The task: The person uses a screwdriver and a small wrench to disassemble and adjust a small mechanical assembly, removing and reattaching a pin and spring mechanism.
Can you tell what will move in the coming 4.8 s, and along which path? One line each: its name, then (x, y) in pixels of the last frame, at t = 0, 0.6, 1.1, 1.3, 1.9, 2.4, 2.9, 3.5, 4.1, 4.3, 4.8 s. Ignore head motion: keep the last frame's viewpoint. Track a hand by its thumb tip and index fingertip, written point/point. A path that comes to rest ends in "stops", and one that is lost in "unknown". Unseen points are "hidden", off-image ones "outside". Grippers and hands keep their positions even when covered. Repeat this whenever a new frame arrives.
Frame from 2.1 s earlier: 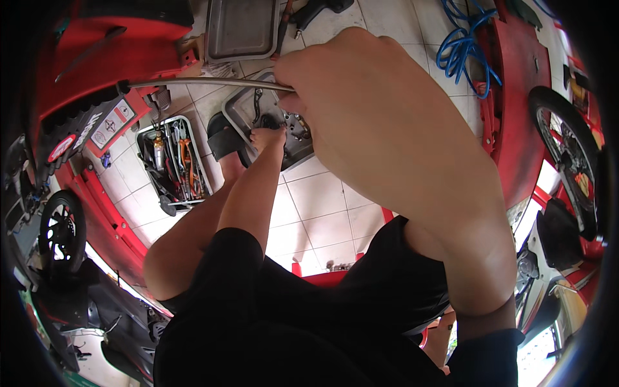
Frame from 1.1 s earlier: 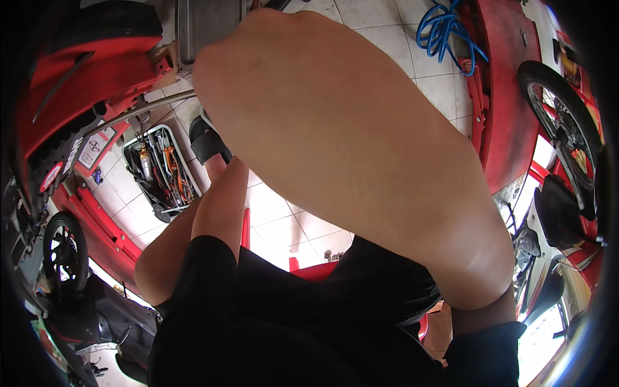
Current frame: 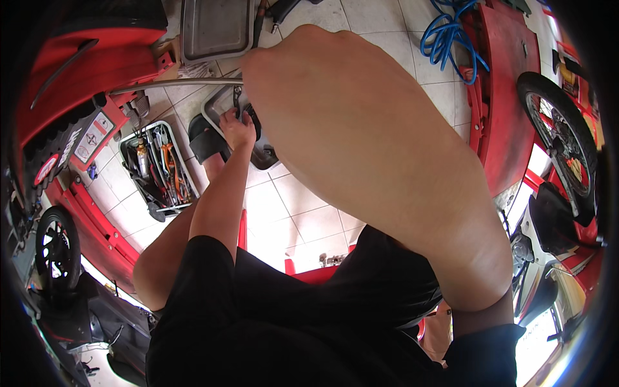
long screwdriver with blue handle: (213, 81) (218, 85) (228, 115) (228, 118) (247, 63) (184, 49) outside (256, 116) (352, 17) (335, 146) (258, 87)
small brass and steel pin assembly: hidden hidden hidden hidden (271, 125) (212, 156) (152, 143) (182, 164) (182, 168) (161, 162) (173, 163)
left hand: (247, 114)/(237, 109) (279, 129)/(277, 117) (282, 128)/(279, 121) (278, 125)/(274, 121) (274, 112)/(279, 111) (207, 170)/(217, 144) (142, 169)/(126, 137) (165, 203)/(132, 185) (166, 190)/(143, 163) (153, 184)/(135, 156) (156, 191)/(134, 163)
right hand: (278, 119)/(272, 95) (282, 122)/(282, 109) (284, 146)/(283, 131) (282, 149)/(281, 134) (268, 96)/(289, 78) (186, 143)/(207, 117) (181, 131)/(183, 95) (214, 126)/(222, 119) (219, 118)/(194, 70) (210, 165)/(177, 133) (207, 140)/(198, 105)

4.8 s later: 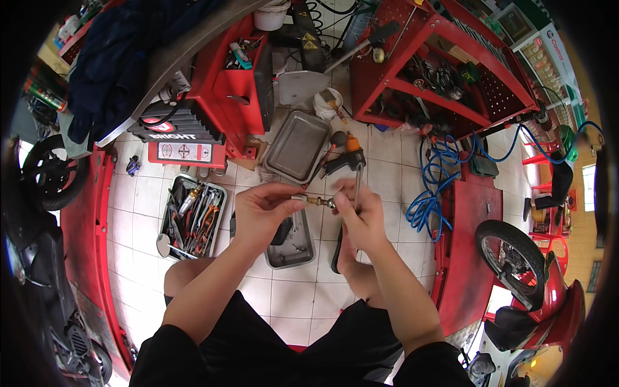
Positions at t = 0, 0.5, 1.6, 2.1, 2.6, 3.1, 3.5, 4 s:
long screwdriver with blue handle: (357, 193) (353, 212) (344, 176) (359, 165) (374, 155) hidden hidden hidden
small brass and steel pin assembly: (315, 200) (312, 198) (313, 197) (306, 190) hidden hidden hidden hidden
left hand: (301, 204)/(298, 189) (297, 203)/(284, 177) (298, 201)/(285, 182) (304, 198)/(289, 179) (338, 180)/(321, 158) (332, 171)/(314, 150) (330, 180)/(318, 159) (326, 191)/(313, 176)
right hand: (333, 200)/(334, 189) (329, 201)/(328, 194) (320, 204)/(324, 192) (328, 200)/(332, 190) (356, 175)/(348, 179) (341, 179)/(335, 176) (350, 179)/(343, 182) (348, 184)/(344, 184)

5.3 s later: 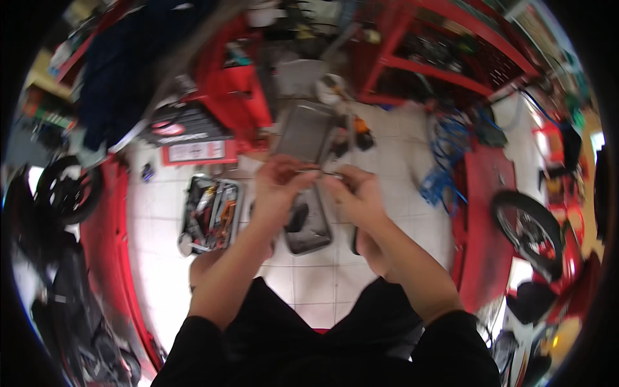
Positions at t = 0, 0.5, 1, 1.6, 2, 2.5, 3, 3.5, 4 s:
long screwdriver with blue handle: (350, 155) hidden hidden hidden (369, 156) hidden hidden hidden (362, 187)
small brass and steel pin assembly: (319, 173) hidden hidden hidden (331, 162) hidden hidden hidden (340, 177)
right hand: (331, 183)/(333, 178) (321, 172)/(320, 165) (343, 141)/(340, 136) (355, 155)/(346, 161) (344, 156)/(333, 169) (380, 185)/(375, 180) (374, 138)/(365, 145) (324, 152)/(317, 165) (346, 188)/(352, 177)

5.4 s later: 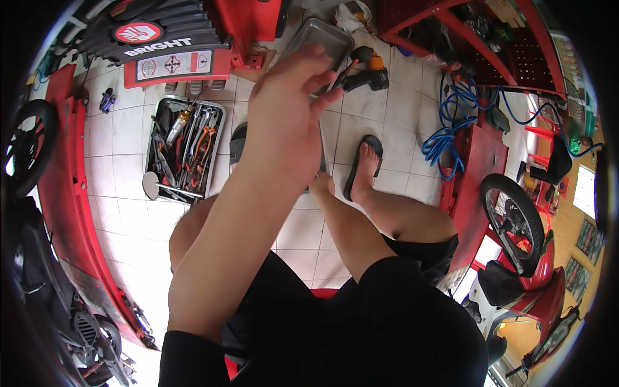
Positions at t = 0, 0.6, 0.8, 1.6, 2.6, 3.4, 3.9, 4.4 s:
long screwdriver with blue handle: hidden (313, 172) (309, 168) (309, 167) (304, 173) (325, 153) (421, 106) (436, 113)
small brass and steel pin assembly: hidden hidden hidden (336, 65) (334, 61) (367, 103) (383, 126) (388, 123)
left hand: (321, 62)/(317, 52) (337, 67)/(344, 60) (330, 67)/(340, 61) (324, 68)/(336, 64) (325, 70)/(343, 65) (324, 73)/(330, 65) (387, 115)/(389, 116) (381, 104)/(387, 108)
right hand: (310, 173)/(316, 177) (314, 178)/(318, 180) (309, 178)/(313, 179) (303, 173)/(308, 172) (314, 186)/(314, 182) (321, 171)/(327, 167) (391, 128)/(382, 123) (416, 116)/(405, 94)

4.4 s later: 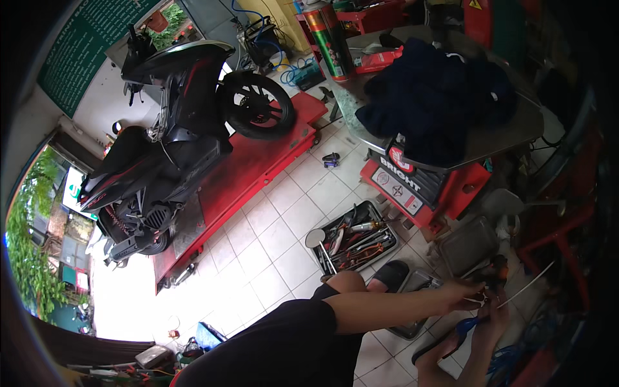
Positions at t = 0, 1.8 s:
long screwdriver with blue handle: (506, 302) (517, 313)
small brass and steel pin assembly: (478, 299) (490, 301)
right hand: (493, 298)/(496, 285) (494, 319)/(497, 310)

